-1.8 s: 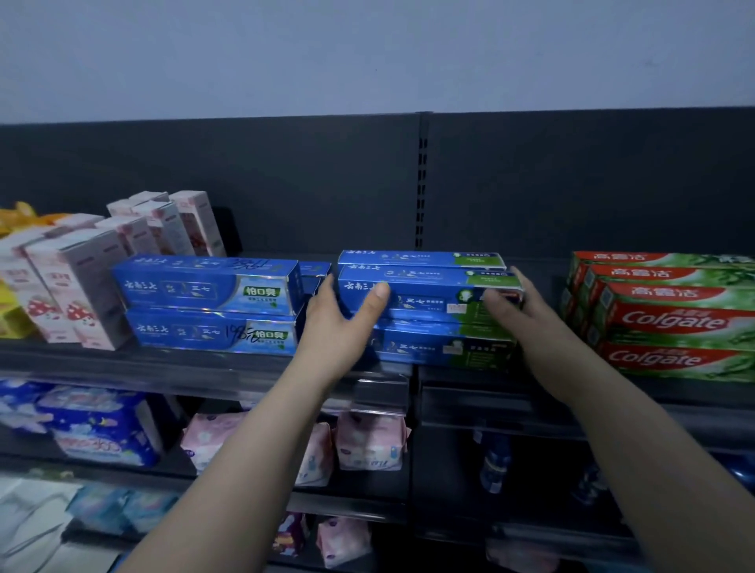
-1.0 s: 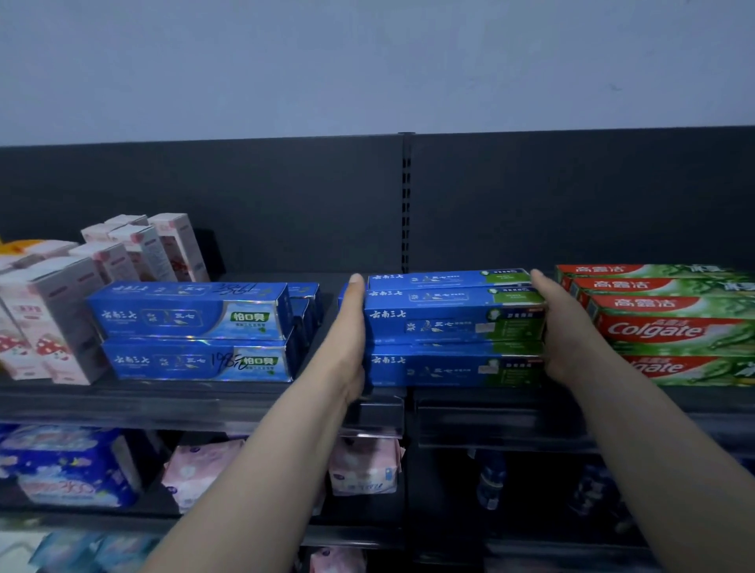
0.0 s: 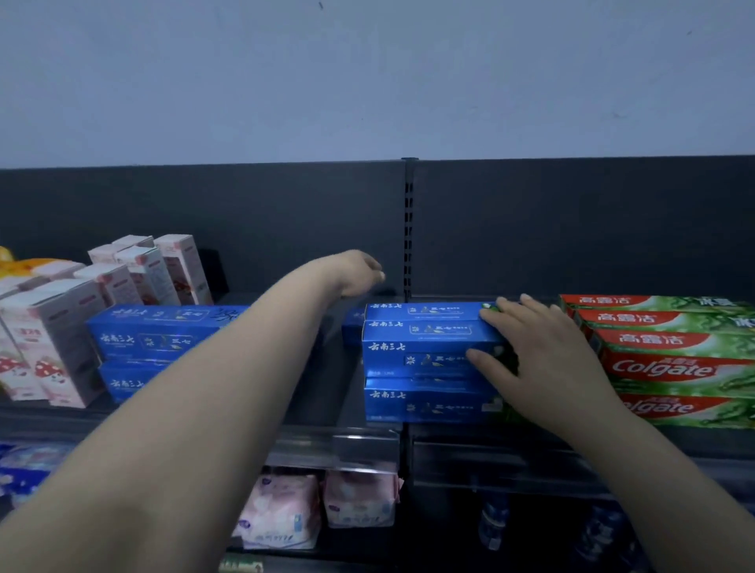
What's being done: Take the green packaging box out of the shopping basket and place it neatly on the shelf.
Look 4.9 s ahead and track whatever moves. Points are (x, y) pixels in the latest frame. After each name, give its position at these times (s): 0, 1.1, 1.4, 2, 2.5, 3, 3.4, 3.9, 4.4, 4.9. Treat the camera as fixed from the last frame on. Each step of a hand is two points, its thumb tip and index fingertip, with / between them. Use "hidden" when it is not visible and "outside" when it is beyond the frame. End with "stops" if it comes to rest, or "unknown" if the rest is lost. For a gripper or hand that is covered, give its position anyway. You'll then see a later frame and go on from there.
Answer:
stack of blue toothpaste boxes with handwriting: (159, 345) (159, 345) (159, 345) (159, 345) (159, 345) (159, 345) (159, 345) (159, 345) (159, 345) (143, 365)
left hand: (383, 275)/(377, 271) (408, 307)/(426, 304) (394, 304)/(426, 294) (365, 271)/(378, 273) (357, 306)/(389, 306) (348, 303)/(380, 303) (346, 298)/(396, 301) (353, 304)/(413, 318) (178, 357)/(129, 312) (129, 377)/(102, 348)
right hand: (466, 349)/(479, 312) (470, 357)/(484, 305) (534, 314)/(538, 288) (530, 288)/(498, 313) (543, 291)/(495, 311) (567, 305)/(507, 315) (548, 305)/(506, 329) (546, 314)/(504, 327) (342, 406)/(361, 317) (238, 383)/(289, 313)

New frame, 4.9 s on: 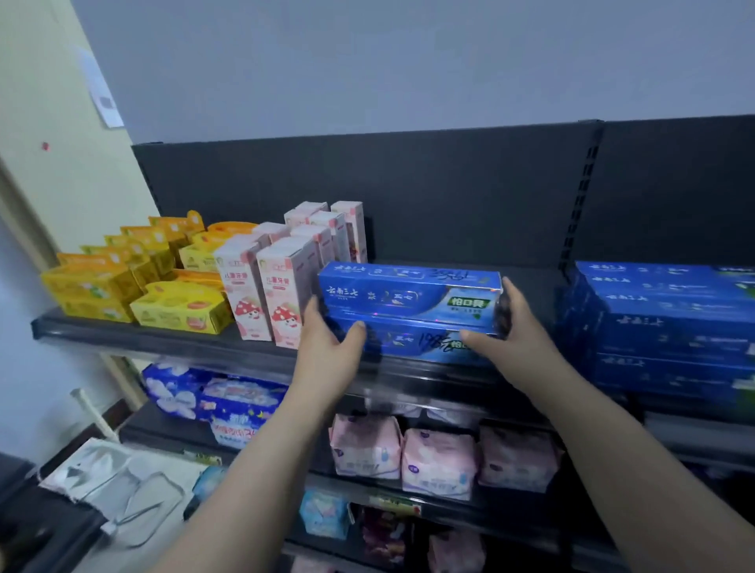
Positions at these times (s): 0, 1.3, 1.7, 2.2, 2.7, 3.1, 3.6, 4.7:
stack of blue toothpaste boxes with handwriting: (410, 311) (454, 313) (454, 309) (453, 310) (453, 313) (454, 316) (455, 311) (457, 307)
left hand: (357, 324)/(337, 296) (378, 258)/(400, 280) (391, 265)/(392, 275) (393, 282)/(400, 279) (425, 285)/(420, 286) (436, 289)/(434, 287) (423, 265)/(429, 263) (385, 272)/(403, 269)
right hand: (458, 336)/(495, 275) (552, 248)/(519, 271) (482, 280)/(513, 240) (493, 311)/(498, 268) (497, 310)/(494, 267) (502, 305)/(492, 266) (495, 310)/(502, 251) (566, 270)/(534, 282)

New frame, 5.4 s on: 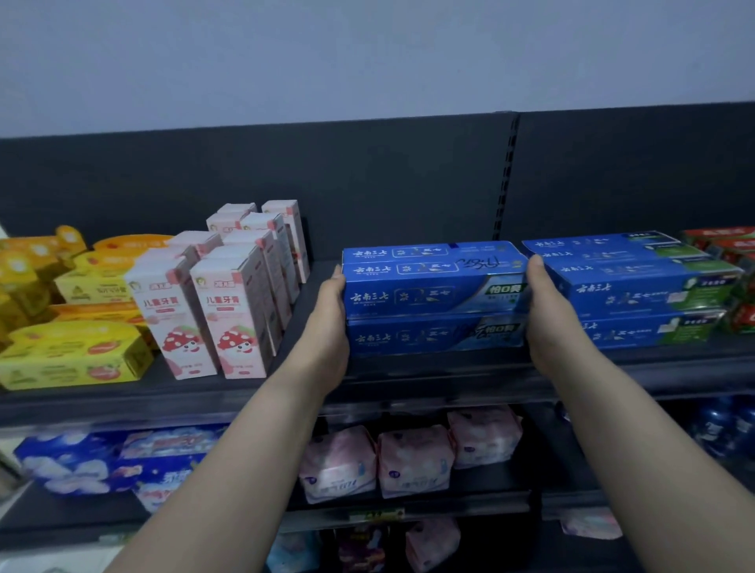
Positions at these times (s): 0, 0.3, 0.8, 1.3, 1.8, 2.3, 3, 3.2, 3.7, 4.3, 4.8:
bunch of pink toothpaste boxes: (218, 293) (218, 293) (218, 293) (218, 293) (229, 298) (241, 296) (259, 296) (257, 294) (283, 300) stops
left hand: (344, 274)/(380, 267) (343, 271)/(378, 266) (308, 337)/(277, 284) (153, 325)/(101, 268) (193, 290)/(198, 266) (164, 259)/(234, 265) (167, 197)/(241, 217) (181, 205)/(242, 229) (209, 199)/(241, 225) (230, 219)/(239, 228) (236, 216)/(255, 224)
right hand: (526, 253)/(499, 274) (533, 251)/(516, 254) (387, 382)/(391, 314) (213, 346)/(263, 264) (214, 317)/(245, 261) (223, 260)/(245, 254) (281, 196)/(237, 224) (279, 202)/(245, 231) (290, 179)/(301, 208) (266, 208)/(267, 226) (274, 211)/(272, 223)

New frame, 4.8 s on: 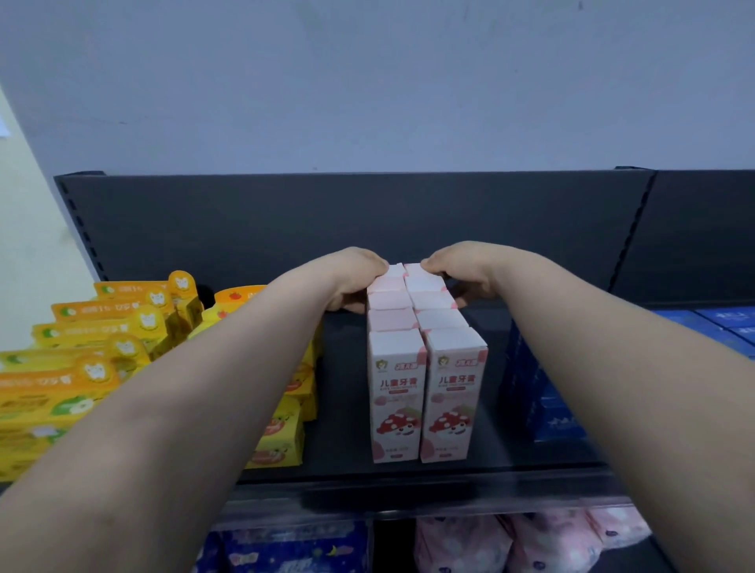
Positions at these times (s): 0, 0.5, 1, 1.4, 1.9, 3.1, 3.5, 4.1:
yellow strawberry toothpaste boxes: (277, 408) (277, 408) (277, 408) (277, 408) (277, 408) (255, 377) (265, 378) (259, 357)
left hand: (384, 271)/(399, 279) (381, 248)/(390, 270) (380, 280)/(404, 311) (369, 273)/(396, 300) (417, 417)/(392, 339) (201, 453)/(198, 382) (190, 357)/(219, 355) (209, 285)/(230, 282)
right hand: (424, 267)/(420, 280) (430, 239)/(425, 258) (447, 255)/(419, 282) (456, 252)/(430, 271) (437, 421)/(447, 354) (291, 453)/(280, 395) (269, 444)/(260, 381) (265, 348)/(256, 339)

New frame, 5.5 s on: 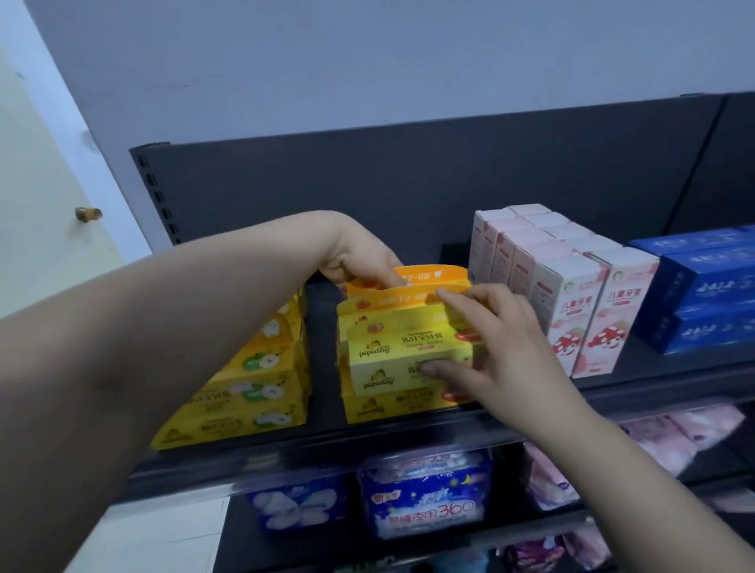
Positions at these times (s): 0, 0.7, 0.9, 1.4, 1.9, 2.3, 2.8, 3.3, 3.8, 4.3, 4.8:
yellow strawberry toothpaste boxes: (407, 345) (425, 341) (420, 341) (417, 340) (414, 336) (415, 339) (410, 334) (415, 333) (418, 337) (405, 342) (405, 342)
yellow green-apple toothpaste boxes: (242, 384) (242, 384) (242, 384) (242, 384) (242, 384) (242, 384) (242, 384) (242, 384) (242, 384) (242, 384) (215, 362)
left hand: (413, 297)/(410, 311) (423, 365)/(327, 295) (417, 352)/(327, 307) (344, 288)/(373, 303) (339, 295)/(381, 306) (384, 323)/(329, 296) (399, 346)/(338, 293) (396, 369)/(364, 323) (399, 365)/(316, 306) (174, 370)/(47, 325) (127, 335)/(200, 337)
right hand: (424, 362)/(435, 287) (451, 372)/(498, 285) (450, 367)/(448, 309) (480, 276)/(467, 276) (477, 274)/(456, 292) (476, 302)/(481, 276) (476, 276)/(455, 279) (452, 356)/(466, 297) (464, 356)/(508, 279) (266, 434)/(289, 317) (219, 380)/(290, 305)

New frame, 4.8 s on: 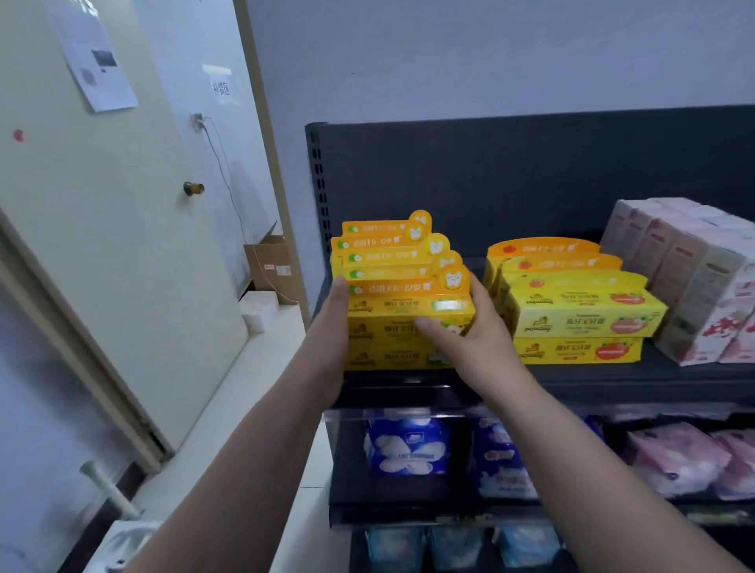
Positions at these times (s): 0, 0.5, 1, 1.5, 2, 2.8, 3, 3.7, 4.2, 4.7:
yellow green-apple toothpaste boxes: (401, 305) (402, 304) (412, 307) (415, 309) (416, 312) (406, 299) (407, 301) (410, 299) (414, 300) (416, 301)
left hand: (342, 272)/(380, 285) (367, 274)/(353, 263) (353, 243)/(365, 254) (361, 226)/(358, 240) (360, 225)/(362, 220) (360, 268)/(341, 225) (387, 347)/(349, 248) (386, 292)/(336, 244) (344, 233)/(394, 255) (338, 210)/(376, 242)
right hand: (416, 317)/(463, 265) (419, 316)/(478, 247) (437, 208)/(448, 182) (429, 235)/(421, 216) (435, 225)/(426, 205) (416, 263)/(412, 203) (437, 336)/(413, 235) (431, 342)/(424, 241) (425, 235)/(441, 224) (428, 213)/(438, 208)

